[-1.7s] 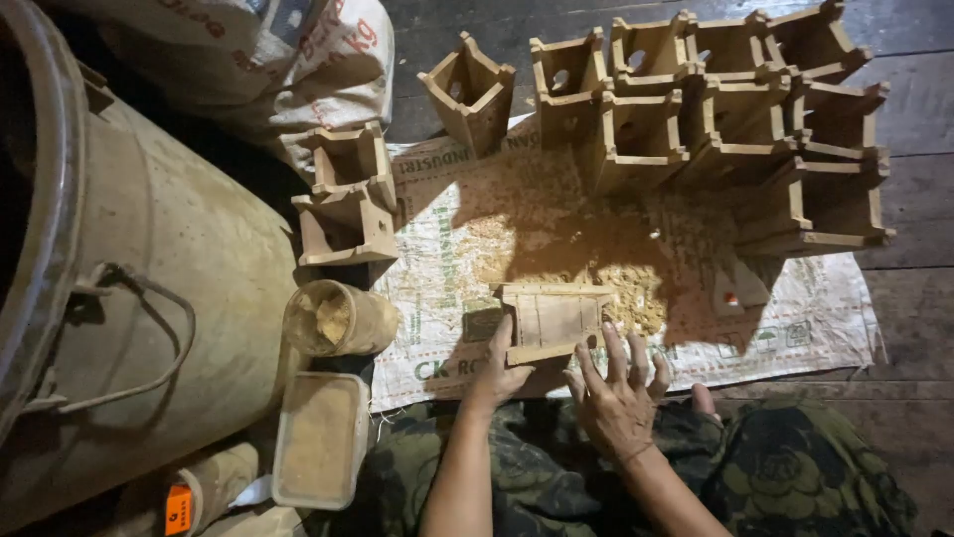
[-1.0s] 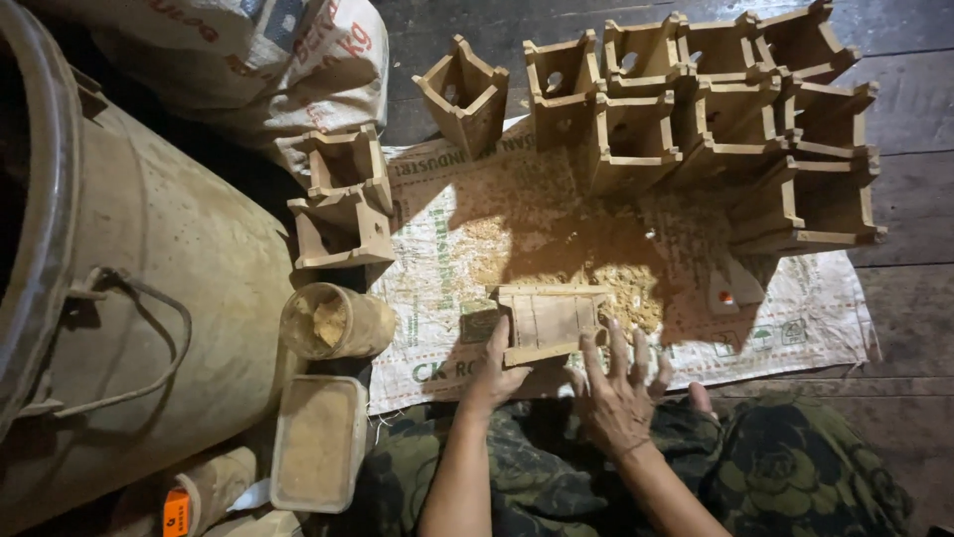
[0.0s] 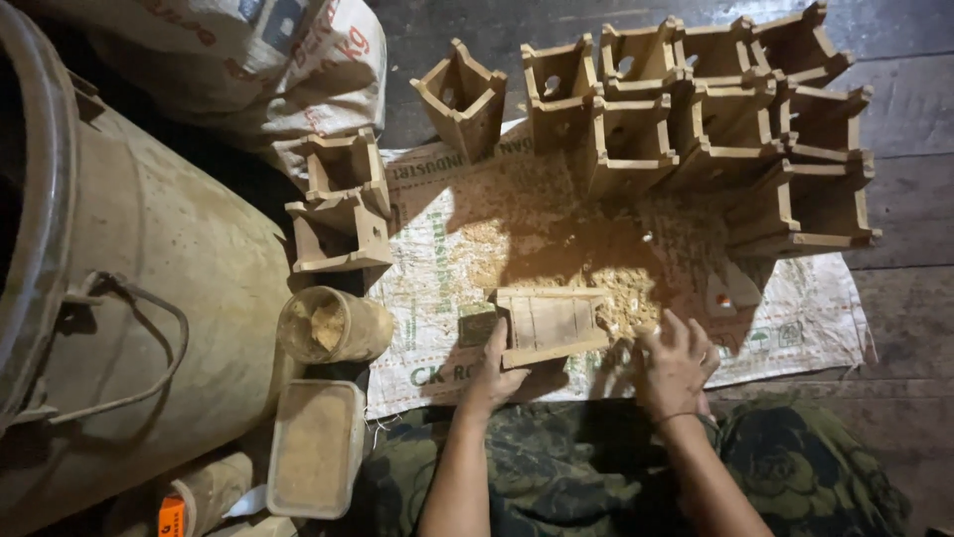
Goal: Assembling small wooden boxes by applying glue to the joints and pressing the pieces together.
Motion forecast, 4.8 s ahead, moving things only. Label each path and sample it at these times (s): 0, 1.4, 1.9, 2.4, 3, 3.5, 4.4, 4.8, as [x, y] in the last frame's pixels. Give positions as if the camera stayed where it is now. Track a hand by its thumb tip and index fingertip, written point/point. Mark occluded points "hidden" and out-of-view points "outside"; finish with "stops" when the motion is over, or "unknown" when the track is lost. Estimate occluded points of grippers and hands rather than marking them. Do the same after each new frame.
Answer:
right hand: [637, 346]/[638, 335] [602, 328]/[605, 313] [625, 321]/[625, 308] [579, 345]/[578, 349] [538, 333]/[542, 332] [658, 318]/[664, 306] [602, 320]/[610, 326] [518, 348]/[520, 348]

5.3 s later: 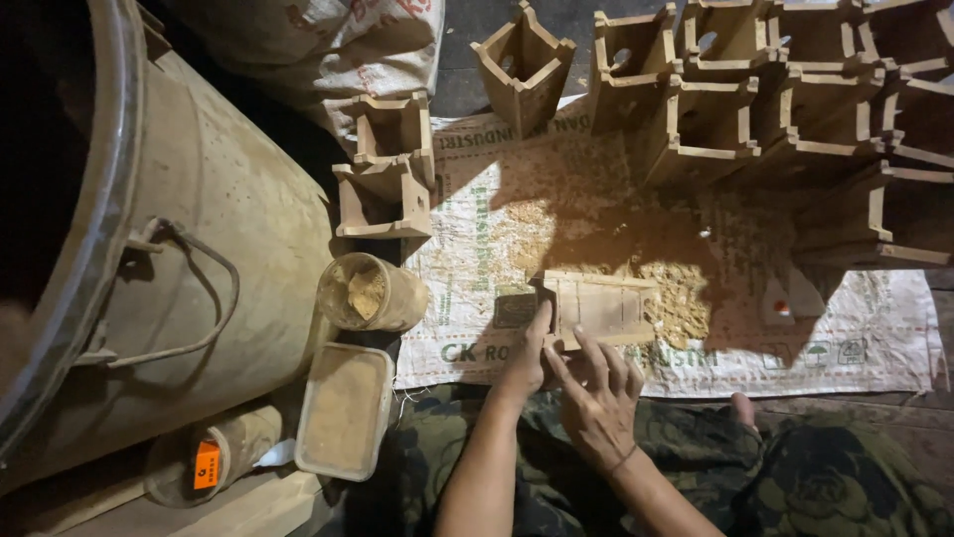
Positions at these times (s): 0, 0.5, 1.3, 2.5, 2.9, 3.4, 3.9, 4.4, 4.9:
left hand: [562, 326]/[567, 298] [555, 319]/[559, 296] [561, 342]/[553, 303] [558, 356]/[548, 305] [560, 359]/[552, 311] [560, 358]/[547, 304] [560, 358]/[544, 303] [560, 357]/[549, 306] [557, 357]/[554, 319]
right hand: [577, 381]/[550, 348] [573, 374]/[550, 341] [582, 368]/[553, 349] [649, 345]/[647, 351] [678, 349]/[684, 349] [606, 361]/[589, 345] [619, 355]/[596, 342] [614, 361]/[597, 366] [645, 340]/[659, 317]

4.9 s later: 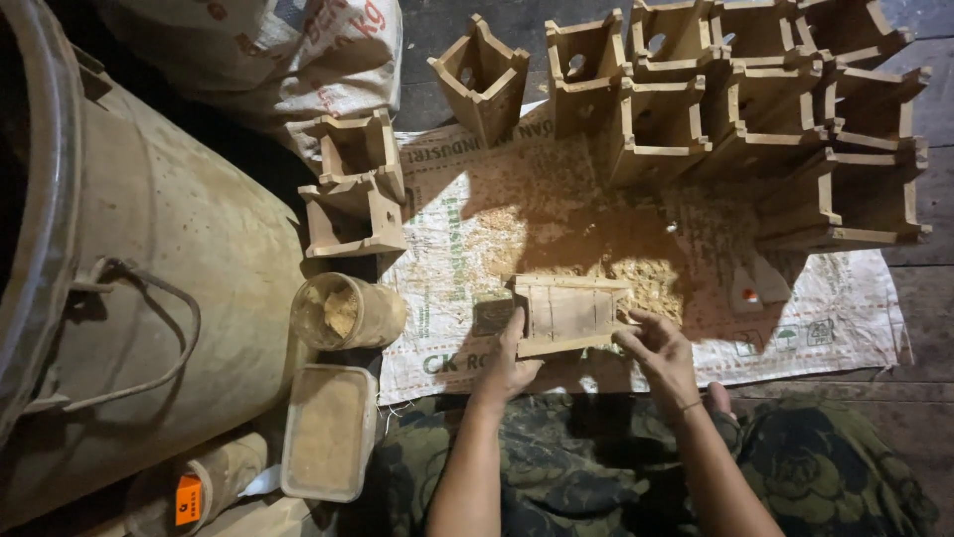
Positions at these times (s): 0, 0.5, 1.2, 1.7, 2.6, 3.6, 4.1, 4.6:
small white glue bottle: [745, 289] [745, 289] [745, 289] [745, 289] [741, 292] [569, 369] [544, 372] [537, 369]
left hand: [537, 358]/[531, 320] [537, 358]/[518, 306] [539, 354]/[521, 306] [558, 352]/[531, 303] [555, 348]/[534, 307] [554, 352]/[521, 301] [515, 320]/[517, 300] [512, 307]/[523, 299]
right hand: [619, 334]/[632, 311] [593, 366]/[586, 338] [555, 375]/[563, 336] [556, 376]/[548, 353] [733, 314]/[757, 306] [567, 373]/[573, 354] [551, 371]/[552, 359] [550, 371]/[544, 360]

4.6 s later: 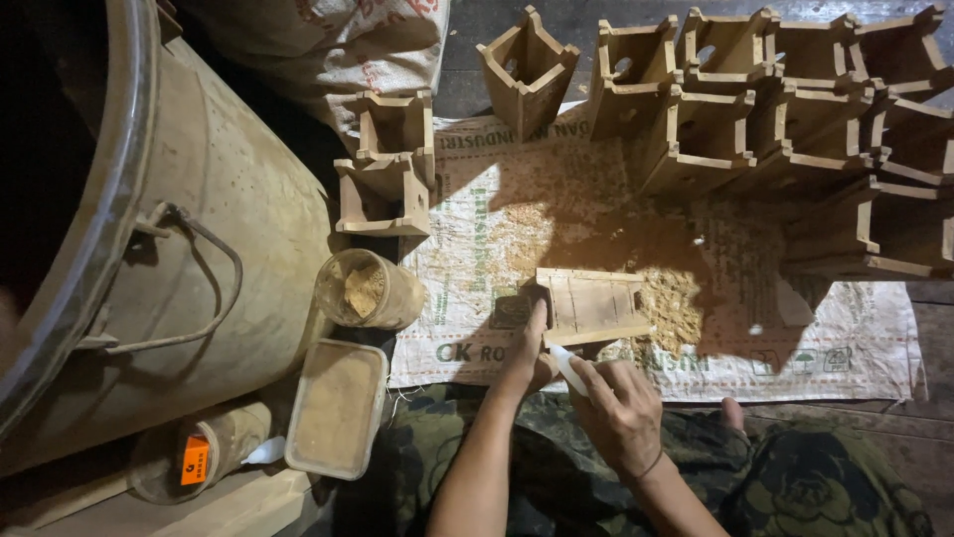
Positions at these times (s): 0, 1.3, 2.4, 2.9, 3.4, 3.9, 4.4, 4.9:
small white glue bottle: [569, 368] [590, 370] [580, 371] [592, 370] [608, 367] [622, 366] [635, 364] [647, 361]
left hand: [541, 305]/[548, 298] [559, 345]/[539, 301] [550, 332]/[542, 300] [551, 351]/[542, 302] [575, 347]/[556, 301] [568, 355]/[540, 300] [573, 356]/[539, 300] [576, 356]/[539, 300]
right hand: [576, 372]/[574, 360] [585, 368]/[590, 363] [583, 376]/[581, 364] [594, 371]/[591, 361] [605, 367]/[605, 356] [619, 364]/[615, 357] [634, 359]/[632, 355] [648, 354]/[644, 352]

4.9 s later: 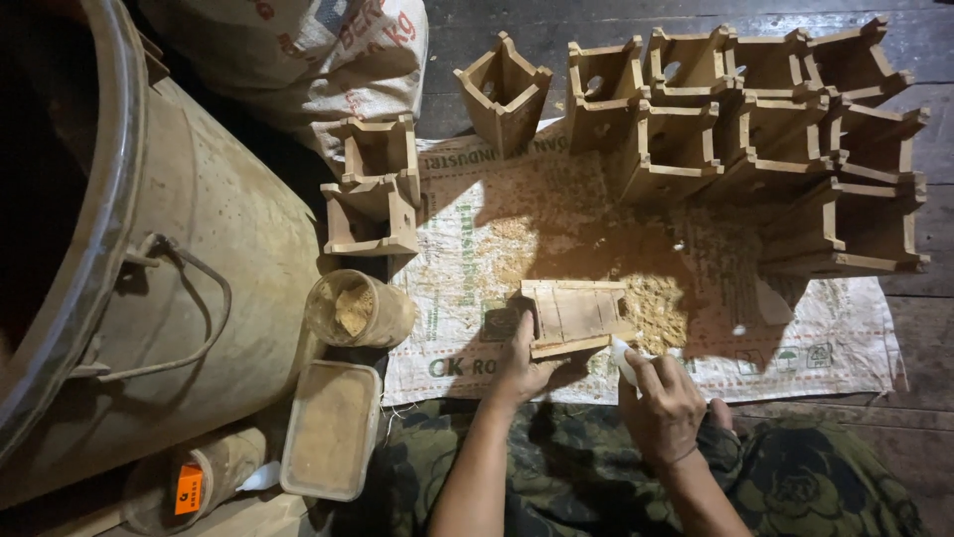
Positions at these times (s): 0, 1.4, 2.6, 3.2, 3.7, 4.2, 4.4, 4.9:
tapered wooden box with pencil lines: [575, 318] [561, 323] [561, 324] [566, 330] [567, 329] [557, 315] [542, 312] [535, 303]
small white glue bottle: [625, 362] [685, 359] [673, 357] [776, 339] [767, 334] [782, 332] [756, 297] [756, 297]
left hand: [565, 364]/[526, 311] [552, 364]/[510, 319] [551, 365]/[512, 321] [544, 367]/[514, 322] [548, 366]/[521, 323] [527, 359]/[531, 317] [529, 354]/[529, 312] [528, 368]/[529, 331]
right hand: [630, 358]/[627, 356] [682, 378]/[694, 357] [690, 368]/[682, 353] [763, 346]/[778, 337] [765, 345]/[779, 336] [777, 344]/[787, 337] [770, 347]/[789, 340] [772, 349]/[777, 331]

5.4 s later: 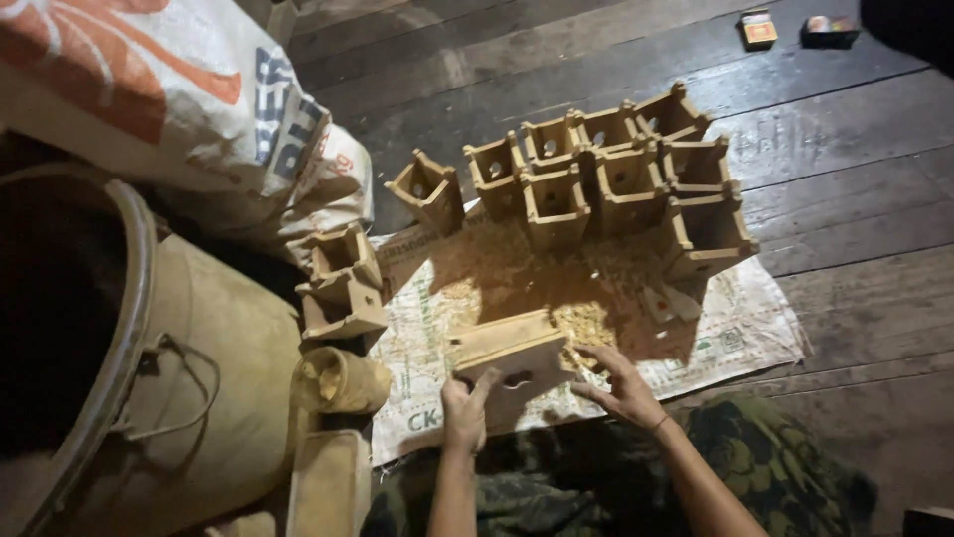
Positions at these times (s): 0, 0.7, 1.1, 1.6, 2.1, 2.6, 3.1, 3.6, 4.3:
tapered wooden box with pencil lines: [510, 362] [534, 384] [526, 381] [484, 384] [470, 373] [497, 374] [497, 373] [501, 374] [506, 378]
left hand: [497, 369]/[489, 366] [472, 357]/[475, 398] [493, 380]/[493, 371] [464, 389]/[452, 388] [456, 383]/[446, 382] [474, 382]/[452, 375] [484, 382]/[463, 371] [488, 388]/[476, 385] [494, 389]/[479, 387]
right hand: [575, 386]/[574, 347] [579, 370]/[575, 380] [574, 376]/[568, 380] [587, 365]/[584, 355] [571, 323]/[568, 311] [569, 325]/[558, 314] [536, 355]/[532, 348] [531, 347]/[535, 331] [528, 364]/[533, 338]

